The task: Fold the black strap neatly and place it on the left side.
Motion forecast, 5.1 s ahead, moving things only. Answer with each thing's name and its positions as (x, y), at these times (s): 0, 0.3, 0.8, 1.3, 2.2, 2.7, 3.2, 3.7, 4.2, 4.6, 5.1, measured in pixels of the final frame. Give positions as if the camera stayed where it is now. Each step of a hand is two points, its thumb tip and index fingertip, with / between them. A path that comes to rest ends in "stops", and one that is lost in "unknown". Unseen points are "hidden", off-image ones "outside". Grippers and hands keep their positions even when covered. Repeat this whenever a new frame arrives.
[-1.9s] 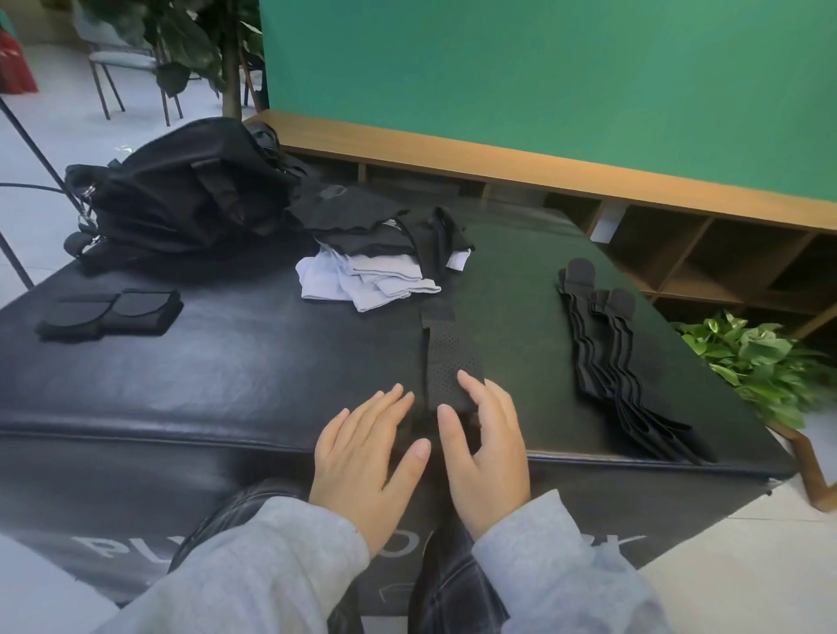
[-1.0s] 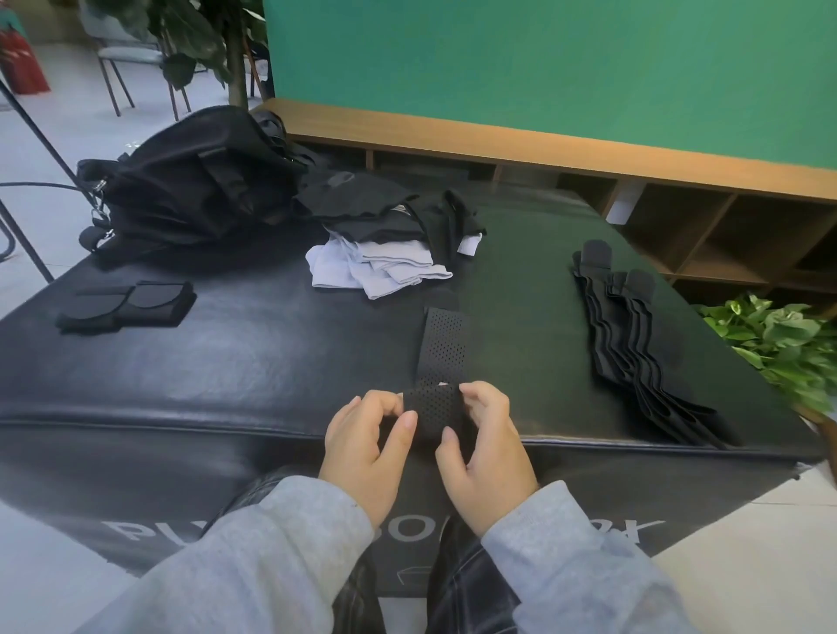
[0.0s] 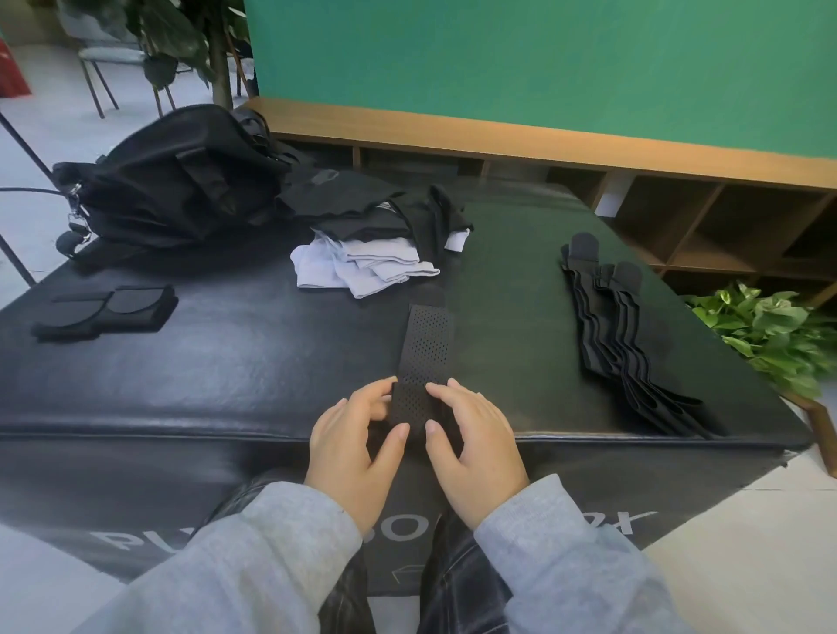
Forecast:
left hand: (404, 418)/(403, 383) (406, 430)/(402, 377) (402, 431)/(406, 380) (406, 425)/(420, 400) (403, 432)/(417, 405) (402, 416)/(410, 408) (396, 415)/(393, 399) (396, 423)/(400, 383) (401, 436)/(402, 396) (385, 417)/(397, 400) (389, 414)/(378, 413)
right hand: (430, 419)/(419, 380) (421, 430)/(417, 385) (426, 430)/(421, 386) (430, 427)/(420, 399) (436, 429)/(421, 400) (433, 417)/(421, 409) (436, 409)/(439, 404) (425, 425)/(429, 388) (434, 433)/(423, 401) (429, 417)/(425, 398) (437, 415)/(442, 422)

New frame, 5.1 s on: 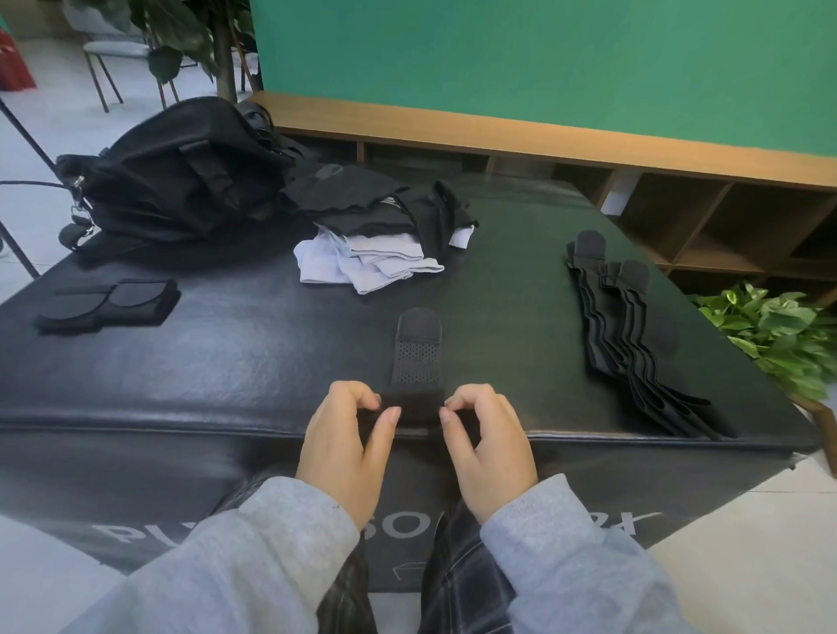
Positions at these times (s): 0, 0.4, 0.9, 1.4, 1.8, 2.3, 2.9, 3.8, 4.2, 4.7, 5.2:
black perforated strap: (417, 373) (417, 376) (414, 374) (409, 385) (411, 382) (414, 384) (414, 389) (414, 388) (415, 387) (411, 389) (410, 393)
left hand: (392, 411)/(381, 410) (397, 415)/(390, 421) (402, 422)/(390, 398) (399, 432)/(405, 395) (412, 420)/(404, 390) (427, 434)/(392, 381) (416, 435)/(404, 393) (407, 438)/(402, 394) (414, 433)/(403, 394) (405, 415)/(406, 402) (393, 407)/(385, 405)
right hand: (440, 413)/(446, 420) (440, 412)/(444, 418) (439, 413)/(439, 380) (432, 425)/(421, 389) (428, 419)/(418, 393) (436, 421)/(417, 396) (445, 421)/(421, 401) (446, 415)/(421, 403) (440, 422)/(422, 402) (429, 417)/(416, 399) (431, 412)/(446, 413)

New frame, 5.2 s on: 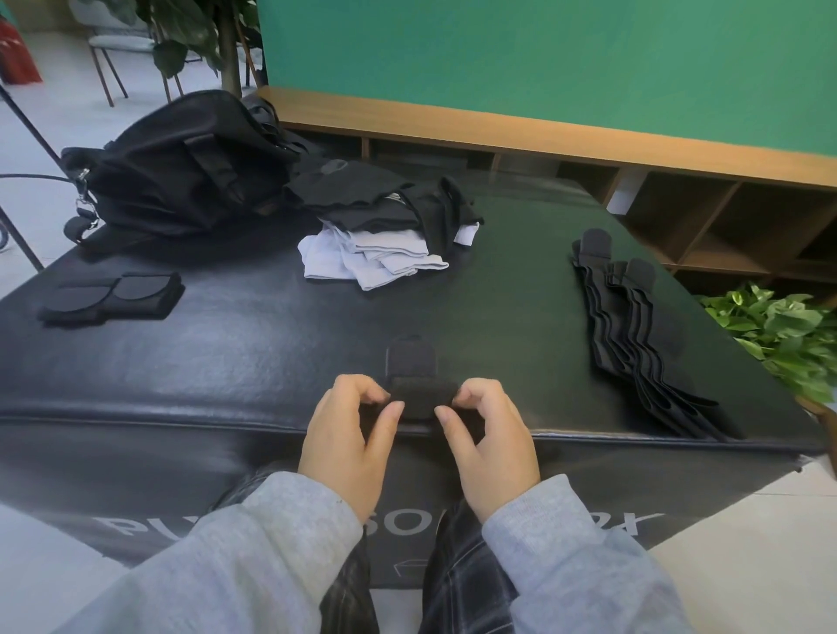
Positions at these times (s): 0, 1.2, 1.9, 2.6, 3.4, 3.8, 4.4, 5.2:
black perforated strap: (415, 390) (414, 387) (364, 379) (237, 357) (73, 351) stops
left hand: (397, 403)/(389, 402) (396, 422)/(412, 382) (369, 401)/(360, 377) (231, 391)/(226, 365) (78, 371)/(54, 355) (162, 369)/(138, 354) (404, 398)/(393, 383) (434, 433)/(438, 421)
right hand: (435, 410)/(450, 411) (445, 407)/(436, 381) (434, 420)/(417, 388) (390, 418)/(395, 392) (373, 413)/(395, 385) (372, 413)/(386, 388) (527, 378)/(507, 359) (685, 399)/(725, 377)

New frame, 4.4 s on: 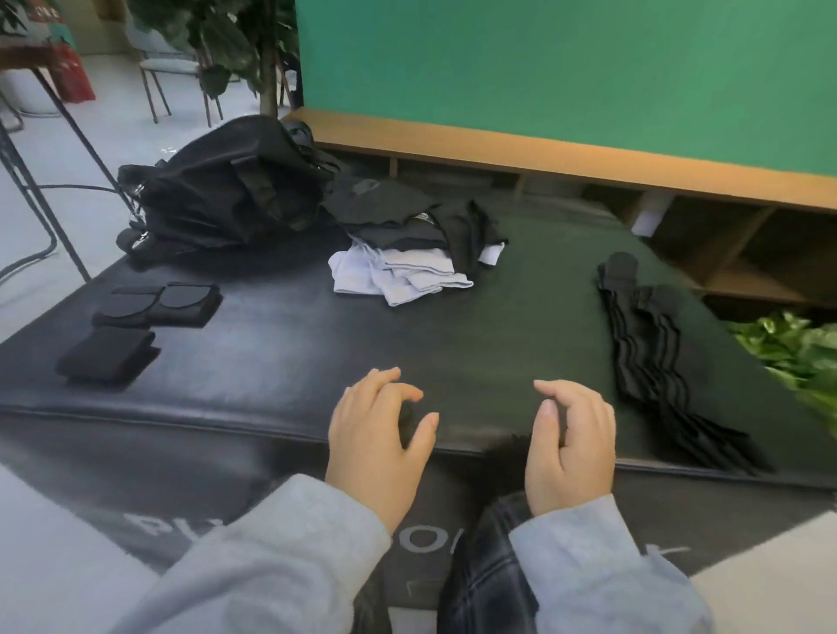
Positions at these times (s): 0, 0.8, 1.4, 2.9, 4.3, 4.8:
black perforated strap: (680, 373) (680, 373) (709, 381) (460, 370) (459, 383) (460, 388)
left hand: (430, 415)/(419, 399) (459, 451)/(462, 439) (458, 451)/(463, 437) (453, 433)/(461, 427) (447, 437)/(452, 423) (452, 428)/(461, 406)
right hand: (554, 401)/(534, 380) (716, 430)/(760, 409) (742, 427)/(732, 404) (479, 437)/(486, 420) (489, 425)/(471, 397) (489, 405)/(466, 367)

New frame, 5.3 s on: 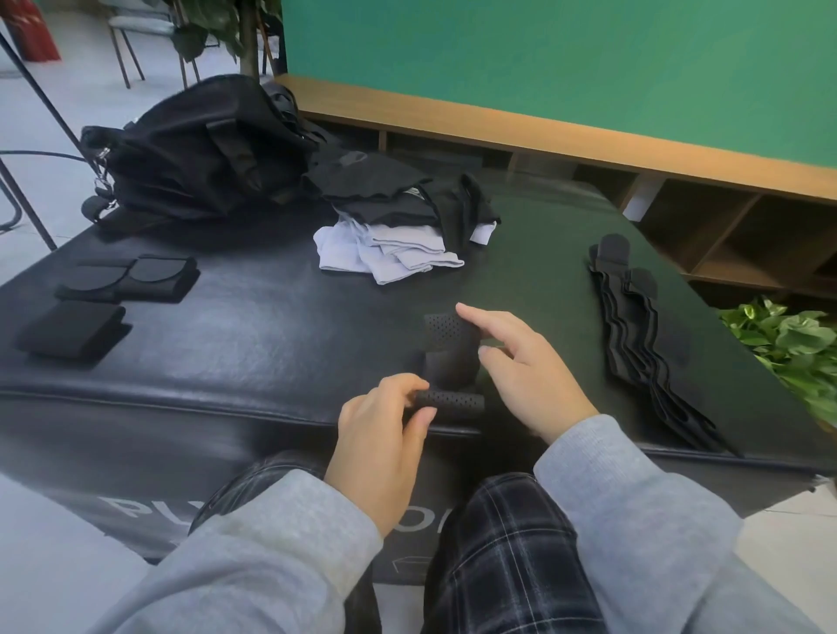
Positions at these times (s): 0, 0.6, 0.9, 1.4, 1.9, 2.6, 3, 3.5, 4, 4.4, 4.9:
black perforated strap: (451, 366) (454, 381) (456, 377) (464, 371) (454, 379) (458, 384) (456, 411) (458, 404) (446, 403) (391, 375) (280, 317)
left hand: (432, 401)/(439, 391) (432, 403)/(440, 389) (462, 431)/(446, 395) (436, 445)/(444, 411) (441, 405)/(434, 355) (456, 457)/(447, 402) (460, 433)/(440, 378) (452, 442)/(447, 402) (447, 455)/(439, 412) (386, 409)/(376, 388) (264, 377)/(262, 372)
right hand: (486, 349)/(448, 304) (471, 336)/(480, 367) (477, 328)/(486, 366) (484, 334)/(509, 371) (468, 348)/(478, 352) (468, 357)/(467, 356) (475, 397)/(454, 386) (480, 408)/(456, 370) (462, 426)/(450, 419) (425, 430)/(437, 381) (316, 413)/(349, 337)

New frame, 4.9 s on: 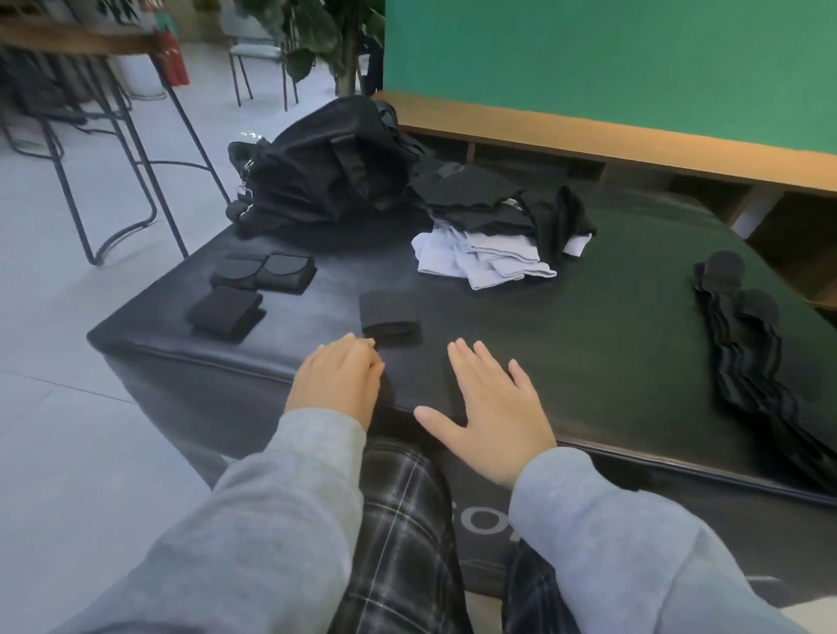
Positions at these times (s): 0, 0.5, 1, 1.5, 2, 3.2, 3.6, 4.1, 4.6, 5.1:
black perforated strap: (388, 314) (388, 320) (285, 310) (270, 314) stops
black perforated strap: hidden hidden hidden (799, 374) (799, 374) (811, 389) (810, 391) (815, 395) (743, 344) (652, 348)
left hand: (371, 366)/(369, 361) (393, 319)/(407, 299) (289, 322)/(283, 291) (407, 365)/(398, 317) (537, 425)/(523, 409) (533, 427)/(537, 399) (534, 427)/(537, 401) (538, 419)/(535, 401) (542, 417)/(537, 401) (571, 452)/(582, 391)
right hand: (420, 403)/(450, 337) (420, 408)/(445, 337) (418, 408)/(444, 338) (456, 395)/(455, 354) (752, 388)/(722, 374) outside outside outside (733, 398)/(725, 378) (607, 404)/(596, 392)

